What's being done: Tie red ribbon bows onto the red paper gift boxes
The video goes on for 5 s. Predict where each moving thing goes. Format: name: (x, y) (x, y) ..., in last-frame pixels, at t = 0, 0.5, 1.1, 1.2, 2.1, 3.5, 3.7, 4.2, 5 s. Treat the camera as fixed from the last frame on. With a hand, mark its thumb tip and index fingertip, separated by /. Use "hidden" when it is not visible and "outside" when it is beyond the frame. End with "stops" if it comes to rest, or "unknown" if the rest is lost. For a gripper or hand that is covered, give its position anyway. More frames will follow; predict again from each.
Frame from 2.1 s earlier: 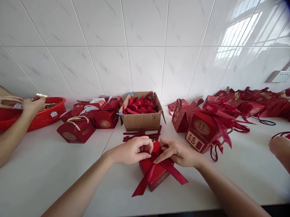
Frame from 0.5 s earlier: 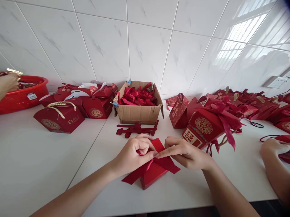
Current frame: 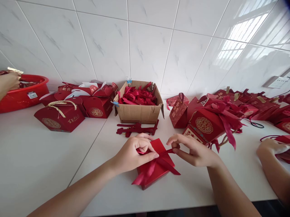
red gift box with gold emblem: (153, 168) (149, 170) (150, 158) (150, 158) (150, 167) (153, 167) (152, 166) (151, 164) (154, 169)
red satin ribbon bow: (156, 158) (154, 158) (152, 155) (152, 154) (153, 157) (154, 154) (155, 155) (155, 151) (156, 158)
left hand: (157, 154)/(137, 152) (156, 153)/(138, 153) (156, 158)/(151, 156) (157, 158)/(152, 154) (154, 154)/(149, 155) (152, 151)/(148, 152) (151, 152)/(143, 152) (153, 149)/(140, 153) (158, 155)/(150, 159)
right hand: (176, 150)/(169, 147) (160, 173)/(158, 167) (137, 181)/(133, 176) (138, 179)/(133, 178) (175, 175)/(172, 163) (169, 153)/(163, 145) (160, 161)/(163, 155) (160, 156)/(163, 152) (158, 148)/(170, 153)

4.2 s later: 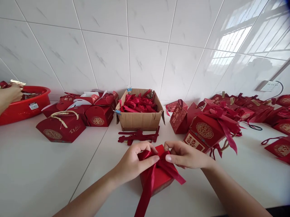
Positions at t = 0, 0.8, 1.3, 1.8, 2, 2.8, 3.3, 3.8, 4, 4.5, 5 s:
red gift box with gold emblem: (157, 173) (160, 178) (159, 180) (158, 170) (157, 169) (154, 169) (179, 154) (189, 148) (189, 148) (193, 139) (202, 131)
red satin ribbon bow: (159, 159) (161, 166) (161, 167) (157, 159) (158, 156) (153, 155) (182, 143) (193, 137) (193, 137) (199, 131) (206, 123)
left hand: (158, 157)/(145, 162) (163, 163)/(156, 167) (165, 166)/(148, 168) (160, 157)/(145, 160) (160, 154)/(147, 159) (146, 136)/(142, 153) (152, 144)/(153, 140) (157, 152)/(156, 151) (157, 153)/(156, 152) (156, 154)/(156, 153) (156, 155)/(156, 156)
right hand: (166, 164)/(168, 159) (162, 156)/(174, 161) (165, 155)/(175, 160) (163, 152)/(174, 155) (162, 147)/(172, 152) (172, 190)/(157, 141) (181, 168)/(197, 145) (193, 156)/(213, 145) (190, 156)/(205, 146) (196, 145)/(207, 139) (203, 134)/(214, 130)

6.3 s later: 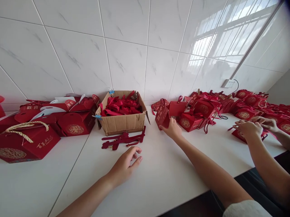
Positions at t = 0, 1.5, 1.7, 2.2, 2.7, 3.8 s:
red gift box with rope handles: (25, 143) (25, 143) (25, 143) (25, 143) (25, 143) (46, 150)
triangular red gift box with loop: (162, 117) (171, 114) stops
left hand: (141, 157)/(142, 155) (126, 148)/(124, 147) (125, 144)/(122, 141) (115, 141)/(114, 137) (117, 144)/(115, 140) (50, 154)/(27, 144)
right hand: (161, 125)/(169, 120) (135, 149)/(131, 146) (131, 150)/(126, 142) (132, 147)/(128, 148) (135, 142)/(132, 145) (134, 141)/(131, 143)

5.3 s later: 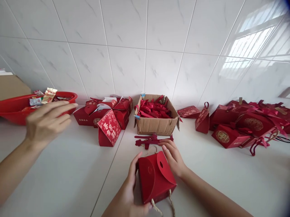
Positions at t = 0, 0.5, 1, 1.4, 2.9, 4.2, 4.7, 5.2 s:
red gift box with rope handles: (156, 177) (160, 177) (158, 173) (156, 167) stops
long red satin ribbon: hidden hidden hidden (172, 96) outside hidden (269, 202) (210, 149)
left hand: (156, 196)/(140, 152) (156, 199)/(142, 154) (159, 192)/(137, 155) (149, 183)/(127, 155) outside unknown
right hand: (165, 147)/(159, 148) (153, 106)/(152, 107) unknown

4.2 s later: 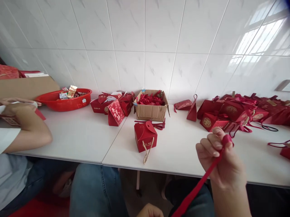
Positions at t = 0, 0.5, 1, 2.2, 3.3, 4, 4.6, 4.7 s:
red gift box with rope handles: (145, 136) (145, 136) (145, 136) (148, 134) (150, 133) (149, 133) (147, 131) (147, 131)
long red satin ribbon: (204, 179) (180, 126) (174, 117) (161, 120) (157, 123) (156, 124) stops
right hand: (224, 143)/(217, 134) (186, 92)/(185, 103) (182, 85)/(184, 87) (159, 119)/(161, 120) (157, 124)/(152, 128) (158, 125)/(149, 123) (151, 131)/(146, 124) (150, 132)/(145, 125)

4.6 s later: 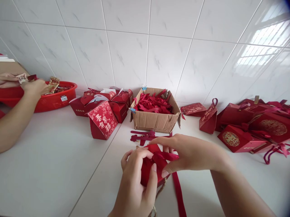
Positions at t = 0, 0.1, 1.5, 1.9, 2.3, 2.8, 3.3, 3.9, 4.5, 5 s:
red gift box with rope handles: (153, 166) (153, 166) (156, 171) (159, 176) (159, 176) (159, 170) (153, 174) (151, 174) (158, 172) (158, 172)
long red satin ribbon: (169, 157) (168, 157) hidden hidden (156, 199) (186, 143) (169, 186) (162, 197) (130, 157) (154, 159)
right hand: (163, 175)/(151, 152) (161, 178)/(149, 154) (171, 186)/(164, 158) (153, 216)/(137, 142) unknown

